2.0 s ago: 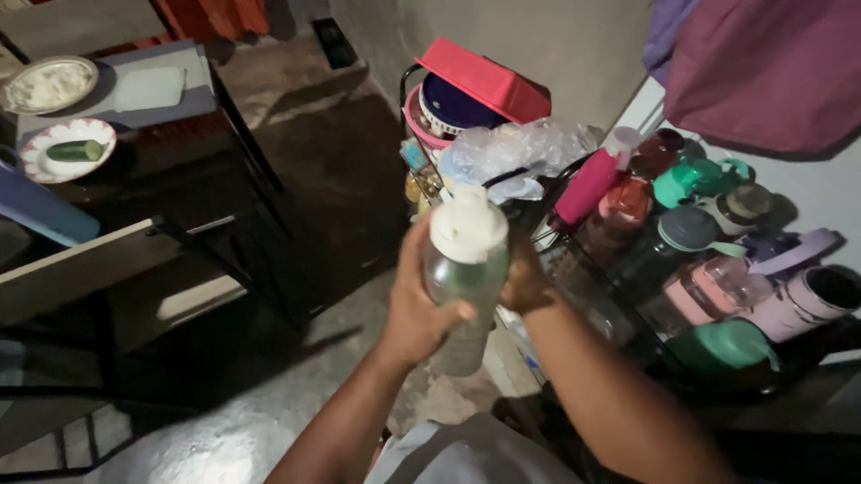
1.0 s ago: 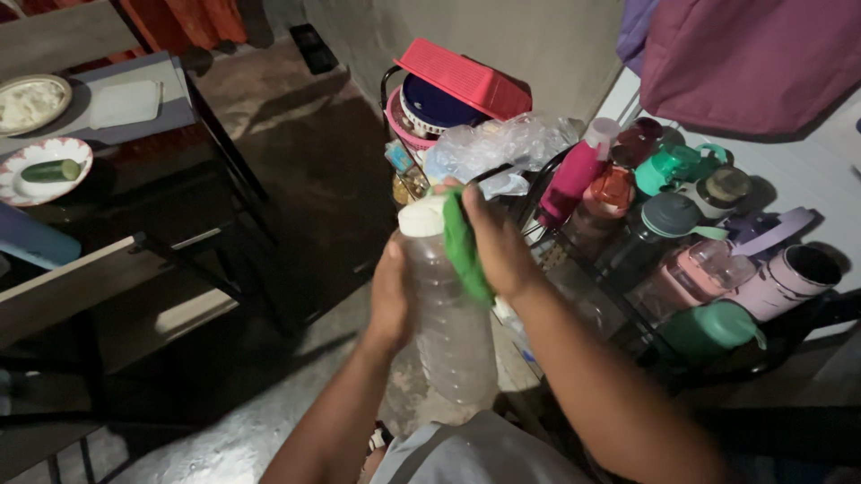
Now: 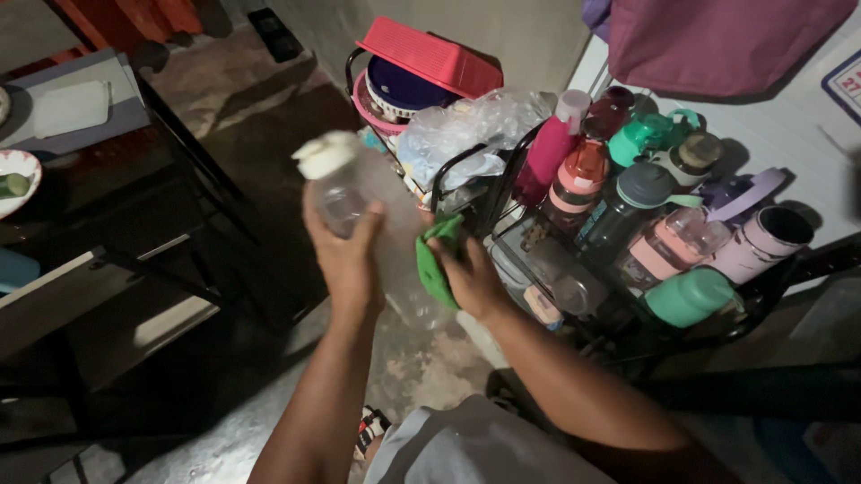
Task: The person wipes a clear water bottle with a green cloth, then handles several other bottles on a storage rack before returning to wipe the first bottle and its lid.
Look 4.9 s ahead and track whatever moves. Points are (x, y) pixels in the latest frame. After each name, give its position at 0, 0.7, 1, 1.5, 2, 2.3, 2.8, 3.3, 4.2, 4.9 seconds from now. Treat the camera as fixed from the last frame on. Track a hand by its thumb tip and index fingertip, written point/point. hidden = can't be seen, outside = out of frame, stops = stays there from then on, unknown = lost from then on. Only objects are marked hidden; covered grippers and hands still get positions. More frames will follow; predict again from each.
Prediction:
clear ribbed bottle with cream lid: (377, 231) (369, 229) (387, 246) (423, 252) (470, 263) (500, 247) (518, 226) (527, 230) stops
green cloth: (436, 262) (463, 234) (474, 253) (459, 251) (511, 300) (530, 306) (514, 277) (581, 322) (533, 312) (457, 230)
clear carafe with white lid: hidden hidden hidden hidden hidden hidden hidden hidden (506, 312) (455, 287)
left hand: (375, 208)/(316, 181) (314, 231)/(320, 185) (337, 230)/(354, 188) (394, 241)/(387, 216) (459, 318)/(431, 272) (482, 282)/(461, 249) (496, 233)/(475, 218) (578, 299)/(572, 264) (502, 289)/(493, 312) (457, 342)/(435, 265)
right hand: (439, 238)/(430, 222) (482, 226)/(449, 232) (492, 218)/(443, 220) (418, 288)/(458, 206) (498, 278)/(501, 283) (520, 291)/(525, 289) (525, 285)/(529, 261) (587, 319)/(582, 311) (537, 309)/(532, 304) (465, 224)/(488, 212)

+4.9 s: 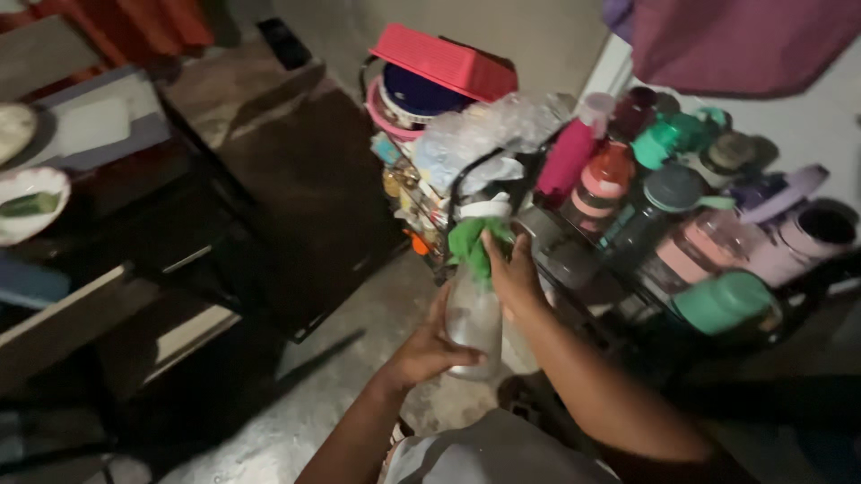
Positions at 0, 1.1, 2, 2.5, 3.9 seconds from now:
green cloth: (475, 245) (452, 284) (402, 288) (483, 287) (377, 278)
clear carafe with white lid: (475, 302) (449, 333) (394, 279) (341, 266) (306, 228)
left hand: (478, 359)/(454, 280) (456, 382)/(455, 305) (374, 226)/(368, 199) (298, 214)/(294, 197) (285, 181)/(282, 171)
right hand: (484, 239)/(506, 226) (450, 286)/(403, 221) (405, 303)/(401, 228) (474, 237)/(503, 259) (378, 305)/(382, 217)

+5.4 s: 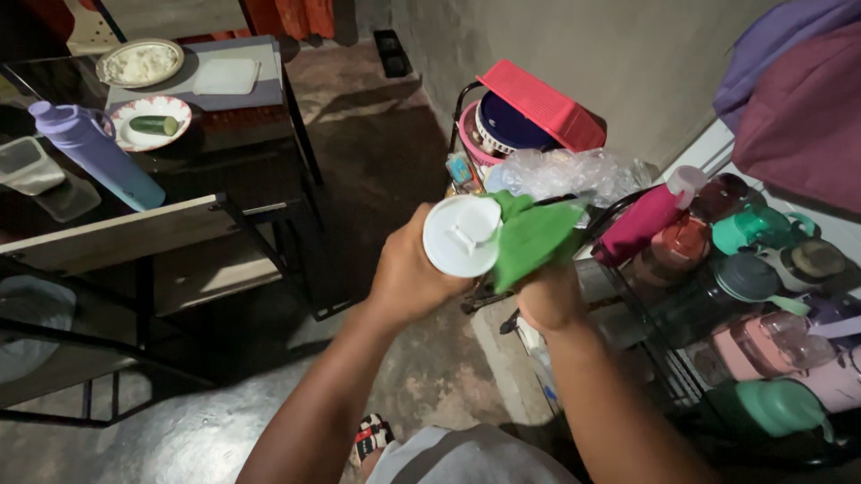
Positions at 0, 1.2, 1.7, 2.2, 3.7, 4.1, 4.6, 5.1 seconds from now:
green cloth: (531, 237) (446, 283) (450, 302) (461, 303) (446, 282) (509, 250) (469, 296) (492, 292)
clear carafe with white lid: (461, 249) (430, 277) (432, 283) (437, 272) (428, 279) (450, 271) (443, 265) (443, 269)
left hand: (479, 265)/(458, 213) (457, 279)/(442, 235) (423, 246)/(442, 250) (451, 277)/(431, 251) (460, 268)/(437, 235) (471, 284)/(436, 246) (457, 277)/(433, 246) (451, 276)/(427, 242)
right hand: (514, 242)/(504, 231) (442, 287)/(442, 234) (442, 308)/(438, 257) (451, 290)/(458, 243) (432, 290)/(420, 242) (510, 234)/(503, 215) (449, 289)/(450, 266) (468, 291)/(484, 264)

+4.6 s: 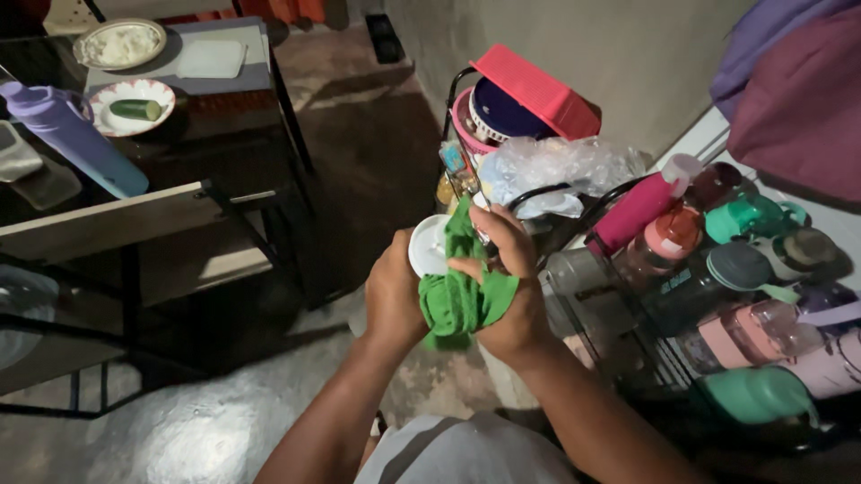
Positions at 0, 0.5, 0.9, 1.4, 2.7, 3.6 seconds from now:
green cloth: (464, 289) (486, 285) (501, 258) (408, 244) (447, 284) (480, 302)
clear carafe with white lid: (437, 258) (438, 261) (448, 264) (429, 275) (406, 232) (439, 218)
left hand: (452, 270)/(427, 238) (446, 268)/(422, 235) (462, 280)/(432, 246) (454, 287)/(437, 262) (396, 198)/(387, 166) (443, 171)/(407, 146)
right hand: (443, 282)/(445, 259) (463, 284)/(479, 257) (485, 291)/(482, 228) (421, 254)/(414, 229) (437, 310)/(455, 236) (512, 248)/(467, 245)

